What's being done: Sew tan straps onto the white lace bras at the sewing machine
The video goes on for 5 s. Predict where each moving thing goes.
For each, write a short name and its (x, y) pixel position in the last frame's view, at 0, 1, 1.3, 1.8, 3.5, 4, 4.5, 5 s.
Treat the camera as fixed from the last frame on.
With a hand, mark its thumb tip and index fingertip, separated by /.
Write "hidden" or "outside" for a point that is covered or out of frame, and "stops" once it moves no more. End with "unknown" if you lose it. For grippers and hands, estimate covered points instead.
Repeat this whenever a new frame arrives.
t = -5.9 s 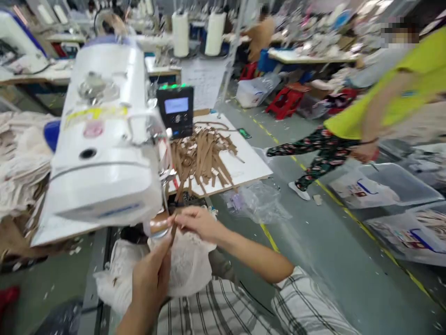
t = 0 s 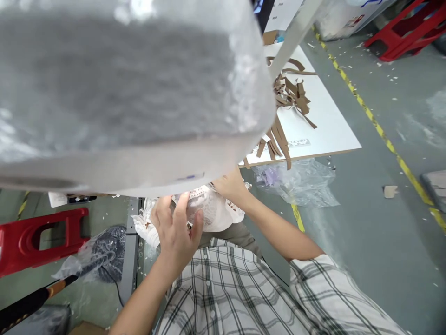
white lace bra: (202, 210) (199, 213) (202, 213) (245, 240) (232, 221) (205, 212) (198, 219) (208, 218)
white lace bra: (145, 223) (145, 223) (145, 223) (145, 223) (145, 223) (145, 223) (124, 253) (278, 290)
left hand: (197, 210)/(188, 192) (184, 203)/(176, 190) (179, 203)/(169, 187) (208, 222)/(214, 215) (203, 220)/(205, 211) (190, 225)/(182, 219) (159, 241)/(159, 254) (219, 212)/(222, 218)
right hand: (203, 164)/(199, 158) (197, 198)/(206, 186) (195, 197)/(205, 183) (225, 221)/(219, 221) (303, 191)/(298, 171) (213, 220)/(206, 198) (188, 244)/(183, 210) (262, 264)/(238, 235)

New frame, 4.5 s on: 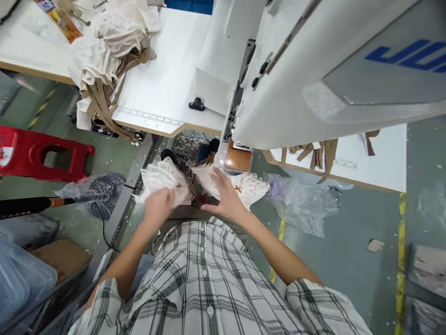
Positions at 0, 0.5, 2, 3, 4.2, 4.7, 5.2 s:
white lace bra: (230, 186) (301, 174) (301, 174) (301, 174) (301, 174) hidden hidden
white lace bra: (164, 183) (276, 236) (237, 224) (233, 192) (240, 184) (251, 180) (249, 180)
left hand: (174, 194)/(170, 205) (259, 187)/(253, 194) (278, 205)/(278, 227) (234, 168)/(239, 157) (243, 159)/(248, 157) (244, 162)/(250, 158) (239, 162)/(245, 158)
right hand: (203, 206)/(209, 175) (305, 242)/(280, 212) (307, 193)/(247, 192) (254, 127)/(260, 133) unknown

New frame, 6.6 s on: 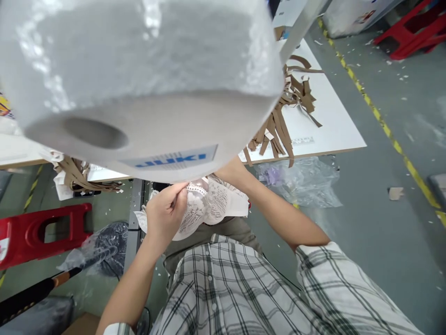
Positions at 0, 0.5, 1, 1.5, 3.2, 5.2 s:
white lace bra: (204, 205) (203, 202) (207, 201) (216, 202) (207, 223) (240, 199)
white lace bra: (147, 218) (147, 218) (147, 218) (147, 218) (147, 218) (215, 238)
left hand: (182, 191)/(189, 183) (182, 189)/(188, 185) (183, 189)/(189, 183) (185, 189)/(189, 182) (180, 217)/(180, 228) (210, 214)/(208, 227)

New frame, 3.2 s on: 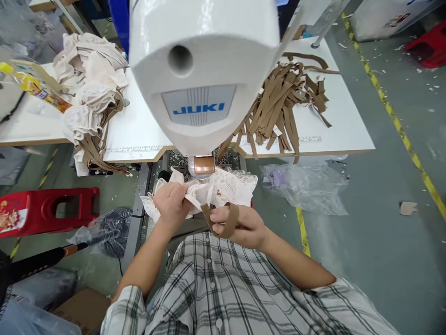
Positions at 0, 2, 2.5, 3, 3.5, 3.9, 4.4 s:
white lace bra: (213, 193) (240, 179) stops
white lace bra: (151, 203) (227, 219) (219, 222) (220, 221) (227, 220) (223, 223) (218, 217)
tan strap: hidden (260, 92) (295, 144) (274, 166) (235, 182) (234, 170) (223, 183)
left hand: (189, 188)/(187, 198) (215, 188)/(212, 202) (212, 191)/(210, 203) (213, 190)/(211, 201) (226, 199)/(224, 191) (222, 195)/(217, 209) (215, 192)/(210, 205)

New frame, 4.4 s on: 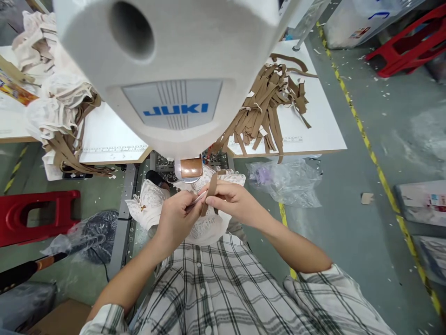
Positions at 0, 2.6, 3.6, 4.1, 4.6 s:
white lace bra: (206, 226) (198, 194) (198, 191) (200, 191) (202, 192)
left hand: (203, 198)/(198, 212) (188, 172)/(194, 166) (180, 176)/(186, 170) (180, 175)/(186, 171) (186, 181)/(188, 169)
right hand: (208, 199)/(201, 203) (197, 137)/(202, 142) (192, 138)/(199, 142) (193, 139)/(198, 142) (198, 144)/(200, 148)

